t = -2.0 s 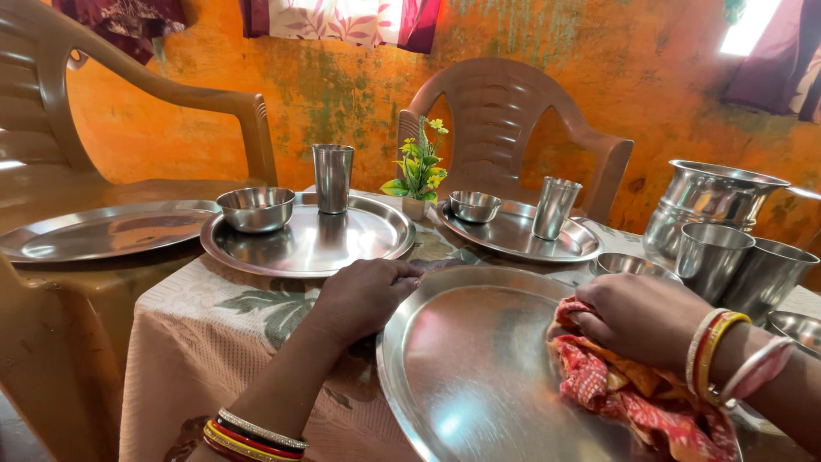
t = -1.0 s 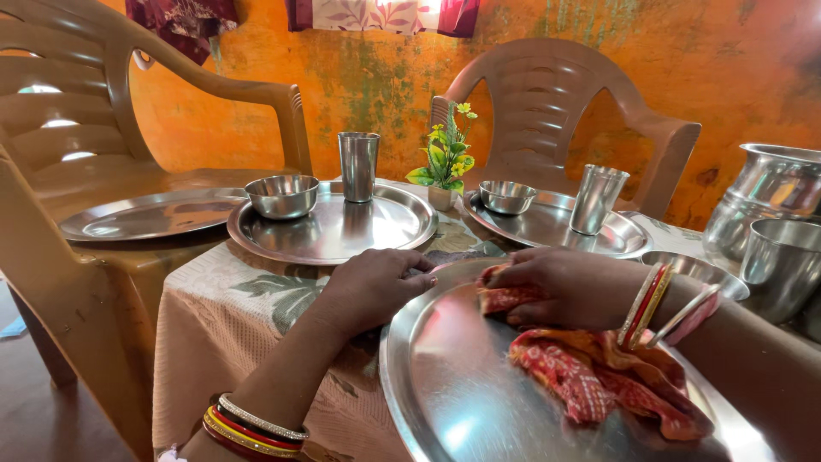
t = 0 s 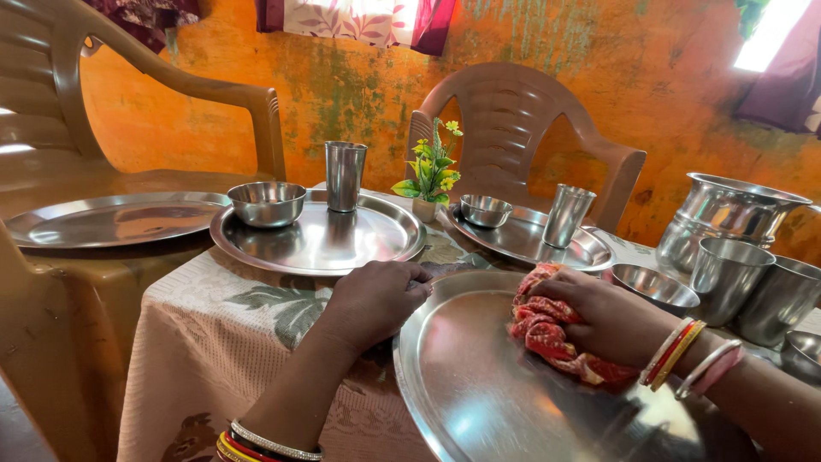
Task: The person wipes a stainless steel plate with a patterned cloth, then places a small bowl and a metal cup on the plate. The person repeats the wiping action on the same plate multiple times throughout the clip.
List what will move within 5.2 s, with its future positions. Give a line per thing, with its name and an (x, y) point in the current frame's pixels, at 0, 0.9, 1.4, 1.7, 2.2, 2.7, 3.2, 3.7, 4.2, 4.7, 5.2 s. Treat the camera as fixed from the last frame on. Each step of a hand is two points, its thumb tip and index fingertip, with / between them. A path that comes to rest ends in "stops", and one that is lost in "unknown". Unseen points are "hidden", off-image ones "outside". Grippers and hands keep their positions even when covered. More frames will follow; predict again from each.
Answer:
red and orange patterned cloth: (554, 334) (567, 338) (532, 335) (548, 349) (501, 440) (524, 373) (585, 375) (562, 357) (517, 346) (554, 360) (534, 359)
large round stainless steel plate: (564, 385) (563, 386) (560, 381) (564, 386) (568, 386) (561, 383) (565, 383) (566, 381) (572, 374) (574, 374) (547, 360)
left hand: (429, 290)/(426, 281) (428, 291)/(426, 284) (428, 293)/(425, 285) (424, 287)/(424, 287) (430, 291)/(428, 282) (423, 287)/(427, 283) (428, 290)/(427, 286) (430, 293)/(433, 286) (438, 306)/(425, 292) (439, 308)/(431, 294) (440, 300)/(441, 278)
right hand: (548, 329)/(515, 290) (562, 344)/(539, 316) (516, 320)/(495, 288) (547, 329)/(572, 323) outside (475, 335)/(445, 308) (552, 310)/(544, 290) (517, 299)/(506, 267) (460, 304)/(439, 278) (524, 291)/(496, 269) (480, 326)/(477, 315)

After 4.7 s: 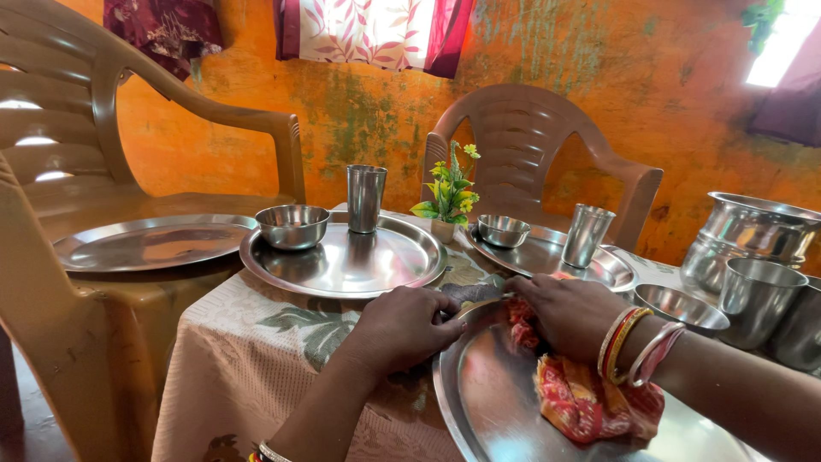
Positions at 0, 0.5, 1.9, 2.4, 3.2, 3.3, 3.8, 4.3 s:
red and orange patterned cloth: (580, 385) (560, 385) (569, 396) (573, 394) stops
large round stainless steel plate: (603, 400) (575, 386) (581, 401) stops
left hand: (461, 331)/(452, 316) (463, 323)/(462, 300) (454, 324)/(457, 296) stops
right hand: (546, 314)/(516, 290) (504, 349)/(499, 338) (509, 349)/(476, 343) (506, 349)/(480, 346) (506, 348)/(472, 345) (503, 349)/(473, 345) (509, 342)/(475, 333) (513, 343)/(471, 332)

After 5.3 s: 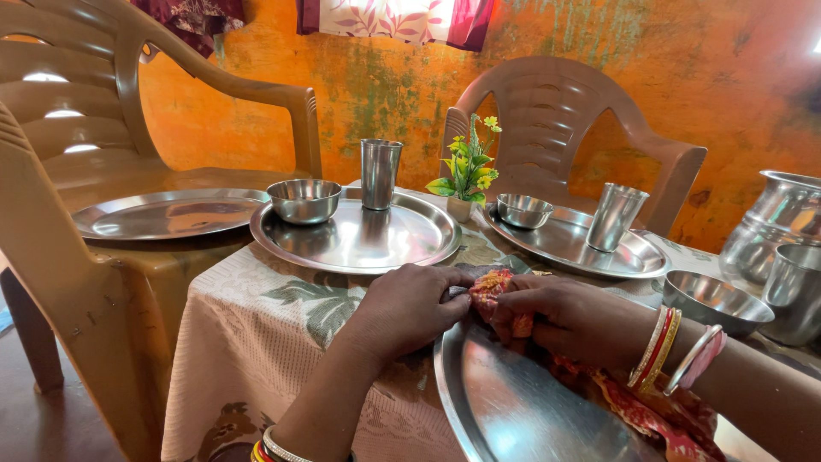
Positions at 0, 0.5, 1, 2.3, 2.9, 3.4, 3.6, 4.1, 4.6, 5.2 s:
right hand: (527, 337)/(503, 335) (532, 331)/(502, 326) (538, 335)/(502, 323) (534, 339)/(496, 329) (525, 328)/(492, 313) (525, 319)/(490, 305) (533, 334)/(480, 313) (523, 328)/(486, 317) (510, 321)/(488, 313) (520, 321)/(511, 321)

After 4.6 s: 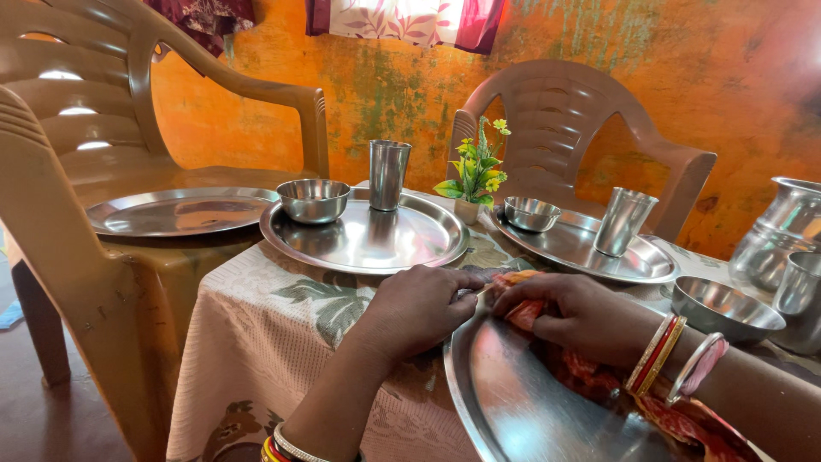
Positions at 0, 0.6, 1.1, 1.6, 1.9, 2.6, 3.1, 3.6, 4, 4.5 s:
red and orange patterned cloth: (603, 381) (606, 373) (606, 370) (604, 374) (601, 375) (605, 380) (599, 387) (618, 369) (622, 369) (611, 390)
right hand: (517, 322)/(495, 313) (527, 322)/(517, 322) (539, 326)/(520, 326) (542, 333)/(510, 332) (538, 331)/(509, 327) (525, 321)/(489, 298) (529, 325)/(486, 303) (545, 326)/(530, 326) (556, 322)/(531, 325) (534, 340)/(495, 319)

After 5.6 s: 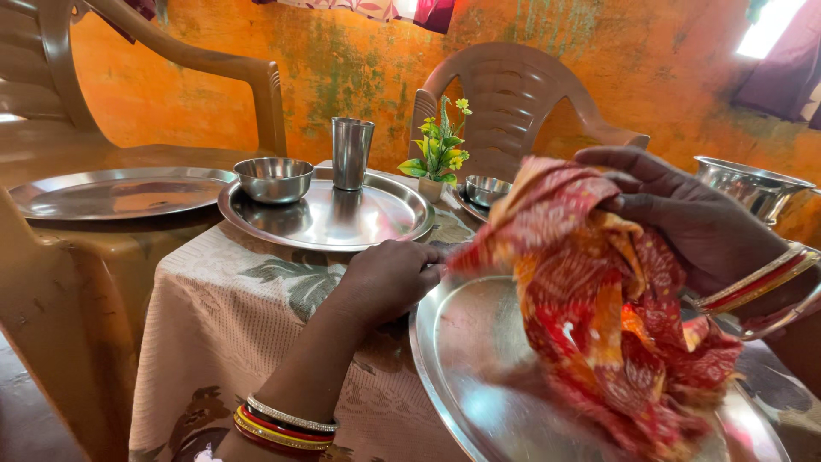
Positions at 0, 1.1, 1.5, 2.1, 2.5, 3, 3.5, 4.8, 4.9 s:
red and orange patterned cloth: (609, 302) (557, 346) (584, 310) (572, 310) (480, 296) (480, 293) (556, 287) (514, 297) (490, 314)
large round stainless steel plate: (584, 372) (584, 378) (589, 380) (587, 396) (580, 379) (594, 362) (607, 362) (594, 352) (586, 360)
left hand: (443, 271)/(445, 262) (439, 269)/(440, 262) (443, 270)/(442, 264) (451, 266)/(450, 258) (446, 278)/(444, 258) (454, 281)/(437, 266) (447, 274)/(430, 269) (455, 267)/(455, 259) (452, 265)/(448, 243)
right hand: (616, 213)/(581, 191) (529, 314)/(545, 295) (545, 261)/(532, 250) (578, 302)/(563, 277) (482, 295)/(454, 250) (485, 291)/(455, 249) (563, 287)/(548, 250) (532, 300)/(510, 267) (509, 320)/(480, 278)

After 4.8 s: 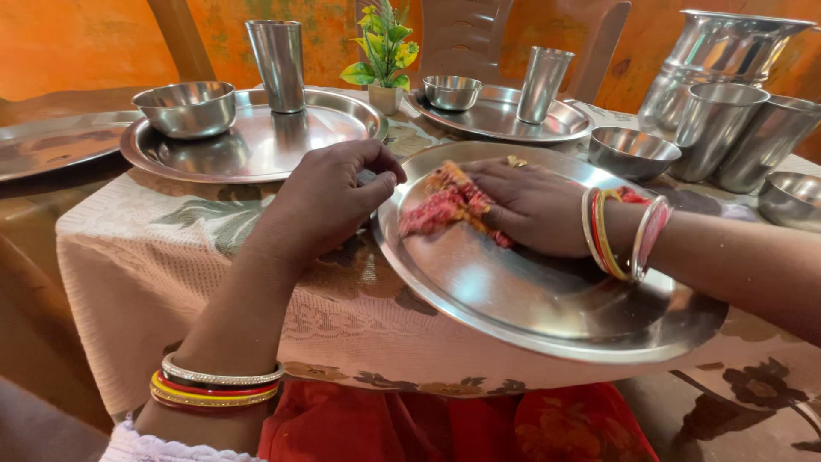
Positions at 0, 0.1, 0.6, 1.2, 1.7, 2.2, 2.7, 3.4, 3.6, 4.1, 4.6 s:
red and orange patterned cloth: (462, 205) (435, 226) (459, 180) (405, 222) (557, 222) (513, 205) (419, 250) (555, 305) (648, 266) (559, 220) (527, 197)
large round stainless steel plate: (541, 246) (534, 256) (532, 251) (527, 254) (529, 257) (527, 254) (530, 261) (525, 260) (517, 255) (521, 249) (528, 258)
left hand: (389, 182)/(391, 173) (387, 179)/(382, 157) (380, 181)/(385, 166) (369, 177)/(382, 159) (368, 179)/(379, 163) stops
right hand: (478, 204)/(456, 174) (453, 228)/(422, 190) (474, 173)/(456, 140) (426, 228)/(389, 196) (560, 226)/(526, 193) (509, 210)/(474, 182) (426, 233)/(381, 232) (569, 323)/(537, 345) (685, 288)/(692, 305) (541, 160)/(520, 144) (533, 202)/(499, 180)

